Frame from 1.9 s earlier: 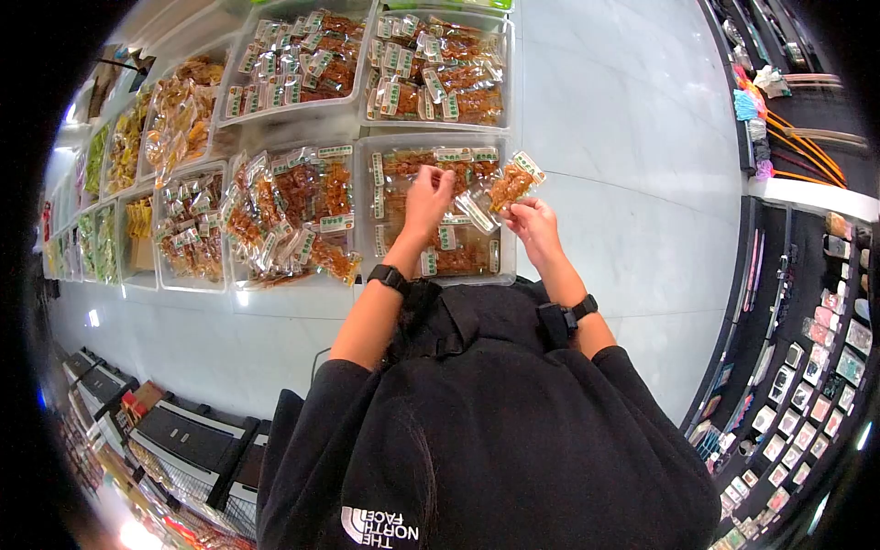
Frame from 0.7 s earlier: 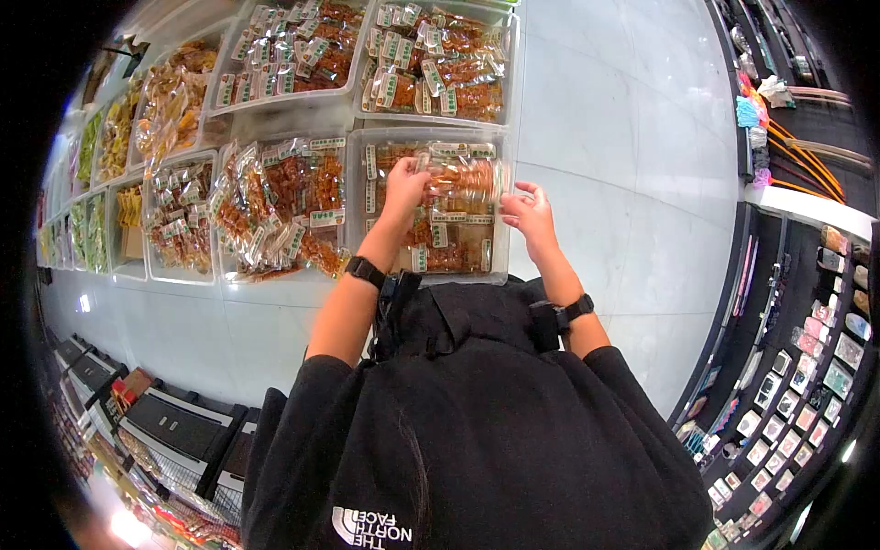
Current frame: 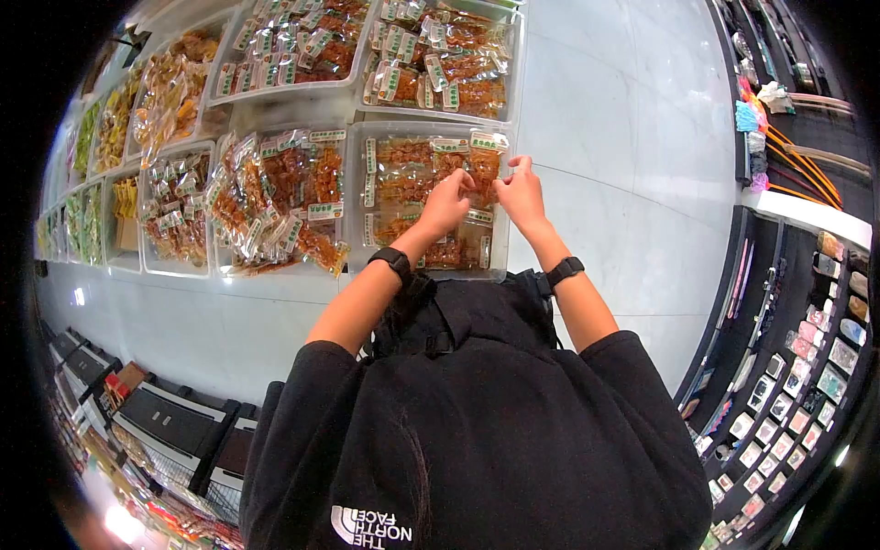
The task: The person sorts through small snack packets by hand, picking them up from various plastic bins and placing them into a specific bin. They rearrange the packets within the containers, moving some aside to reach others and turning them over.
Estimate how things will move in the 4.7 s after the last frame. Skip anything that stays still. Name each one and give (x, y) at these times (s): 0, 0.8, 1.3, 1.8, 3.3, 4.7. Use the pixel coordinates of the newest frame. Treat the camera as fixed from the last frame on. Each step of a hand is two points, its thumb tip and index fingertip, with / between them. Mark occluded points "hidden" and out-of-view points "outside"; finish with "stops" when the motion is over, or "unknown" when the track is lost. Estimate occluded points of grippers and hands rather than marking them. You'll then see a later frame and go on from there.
clear packet of orange-red snack: hidden hidden hidden (240, 183) (438, 191) (414, 166)
left hand: (466, 197)/(466, 183) (475, 198)/(468, 162) (338, 186)/(328, 178) (266, 198)/(242, 193) (392, 205)/(402, 203) (408, 185)/(399, 168)
right hand: (499, 177)/(510, 162) (495, 190)/(502, 181) (476, 187)/(478, 171) (279, 186)/(283, 182) (449, 207)/(450, 205) (425, 185)/(435, 185)

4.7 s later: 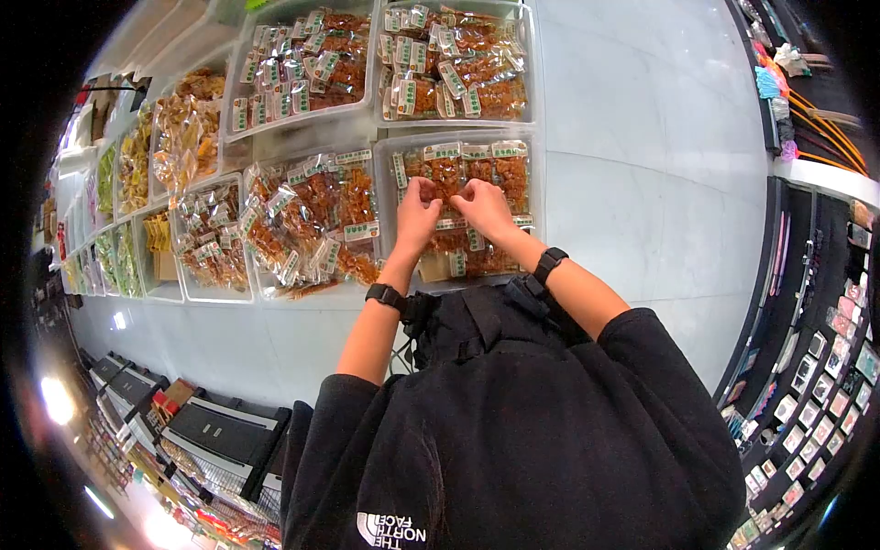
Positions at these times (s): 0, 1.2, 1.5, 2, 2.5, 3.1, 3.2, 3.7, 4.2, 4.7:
clear packet of orange-red snack: hidden hidden (290, 223) (301, 220) (358, 217) (449, 229) (446, 225) (418, 231) (411, 193) (407, 184)
left hand: (441, 195)/(429, 179) (350, 217)/(341, 211) (293, 241)/(280, 240) (317, 236)/(278, 231) (344, 233)/(331, 228) (439, 279)/(433, 232) (423, 266)/(415, 230) (447, 276)/(457, 268) (414, 238)/(416, 231) (417, 233)/(417, 224)
right hand: (457, 193)/(467, 192) (474, 194)/(473, 192) (385, 207)/(385, 202) (329, 228)/(332, 224) (394, 238)/(392, 233) (457, 190)/(451, 194) (467, 188)/(459, 193) (450, 211)/(449, 206) (418, 178)/(425, 168) (420, 172)/(430, 168)

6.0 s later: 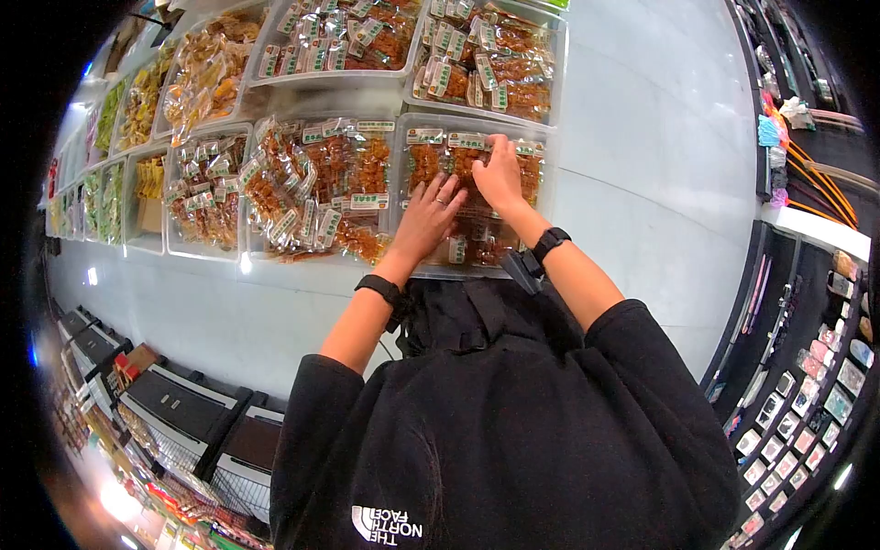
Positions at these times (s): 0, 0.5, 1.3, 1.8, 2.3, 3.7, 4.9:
clear packet of orange-red snack: hidden (261, 204) (255, 195) (360, 202) (451, 239) (451, 253) (445, 280)
left hand: (452, 220)/(463, 188) (350, 196)/(335, 170) (272, 216)/(264, 217) (371, 243)/(364, 242) (424, 244)/(413, 221) (417, 237)/(426, 231) (351, 232)/(320, 220)
right hand: (482, 158)/(494, 138) (471, 201)/(472, 193) (392, 228)/(392, 222) (356, 189)/(348, 198) (452, 216)/(447, 207) (478, 240)/(485, 242) (396, 234)/(397, 227)

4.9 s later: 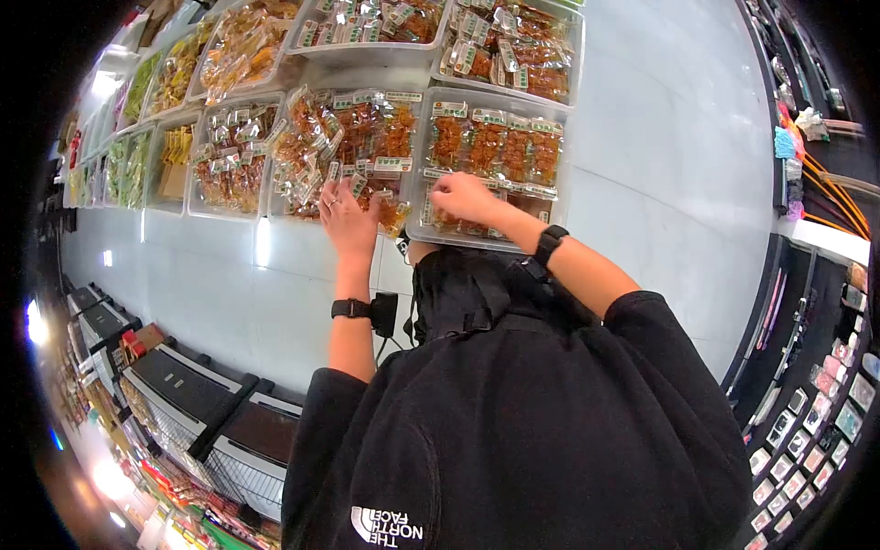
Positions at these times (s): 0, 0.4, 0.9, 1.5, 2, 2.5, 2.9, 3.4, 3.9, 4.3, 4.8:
clear packet of bright orange snack: (389, 213) (391, 219) (449, 212) (532, 205) (526, 225) (523, 223) (522, 222) stops
left hand: (376, 192)/(347, 177) (383, 203)/(346, 184) (424, 205)/(413, 182) (486, 190)/(478, 180) (481, 211)/(475, 203) (479, 213)/(487, 197) (480, 219)/(485, 196) (482, 215)/(480, 195) (487, 196)/(478, 191) (487, 194)/(479, 187) (491, 217)/(501, 204)
right hand: (420, 196)/(422, 192) (408, 214)/(417, 194) (478, 180)/(478, 187) (551, 197)/(544, 188) (555, 219)/(559, 219) (554, 220)/(557, 220) (558, 215)/(557, 199) (558, 225)/(557, 220) (552, 228)/(548, 224) stops

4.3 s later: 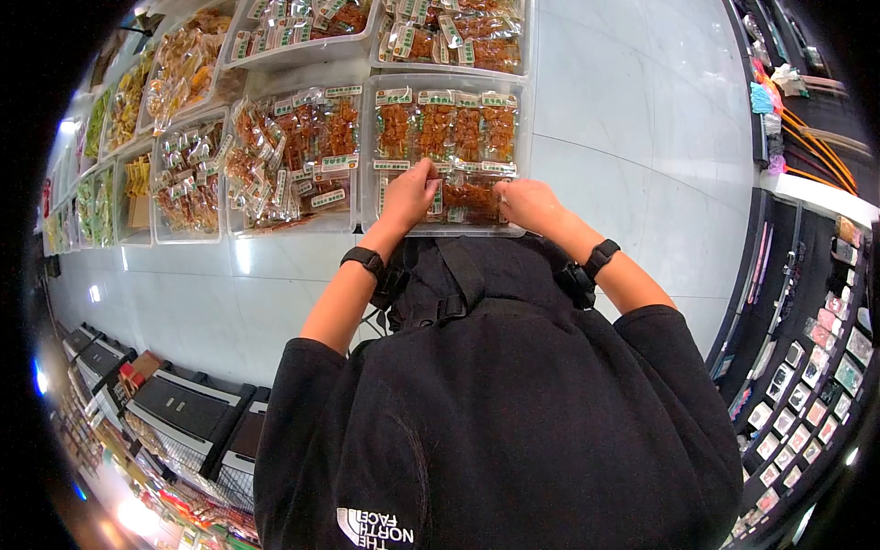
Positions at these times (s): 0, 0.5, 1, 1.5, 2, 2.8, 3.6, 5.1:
clear packet of orange-red snack: hidden hidden hidden (242, 175) (230, 175) (231, 160) (409, 145) (400, 177)
left hand: (438, 178)/(429, 172) (445, 201)/(453, 187) (434, 197)/(447, 188) (299, 185)/(292, 171) (265, 180)/(242, 190) (275, 183)/(271, 177) (408, 180)/(395, 158) (399, 231)/(409, 217)
right hand: (508, 199)/(507, 193) (507, 205)/(507, 196) (503, 204)/(508, 200) (493, 193)/(496, 192) (363, 180)/(365, 175) (321, 148)/(321, 159) (432, 186)/(431, 190) (416, 176)/(415, 166)

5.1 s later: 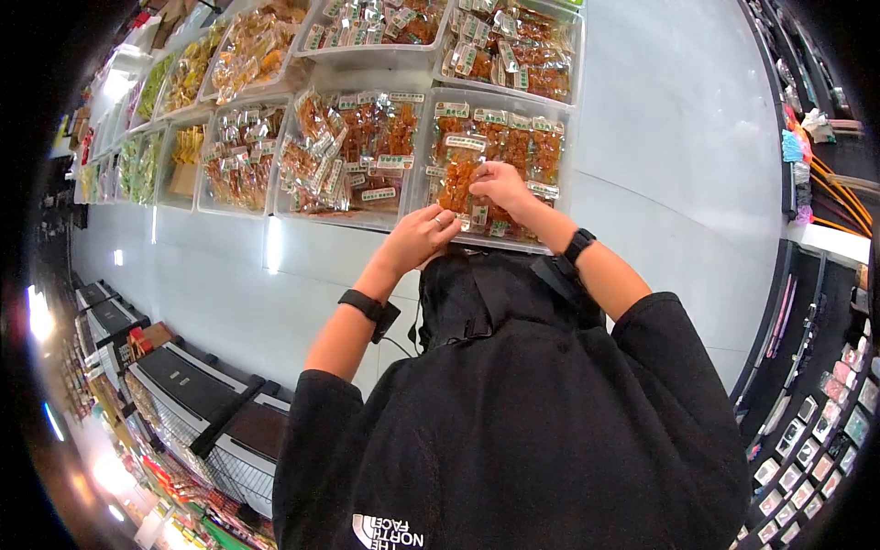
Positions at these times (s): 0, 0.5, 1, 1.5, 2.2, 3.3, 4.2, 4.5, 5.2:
clear packet of orange-red snack: hidden hidden hidden hidden (306, 171) (347, 161) (474, 193) stops
left hand: (445, 235)/(456, 223) (435, 231)/(437, 229) (454, 239)/(444, 235) (454, 243)/(445, 233) (338, 181)/(310, 172) (348, 191)/(347, 172) (462, 233)/(466, 228) (464, 229)/(468, 224) (470, 232)/(474, 222)
right hand: (466, 187)/(465, 178) (455, 188)/(464, 189) (460, 182)/(471, 193) (458, 182)/(456, 184) (400, 157)/(402, 143) (386, 133)/(369, 149) (488, 178)/(494, 163) (494, 172)/(502, 153) (492, 172)/(503, 148)

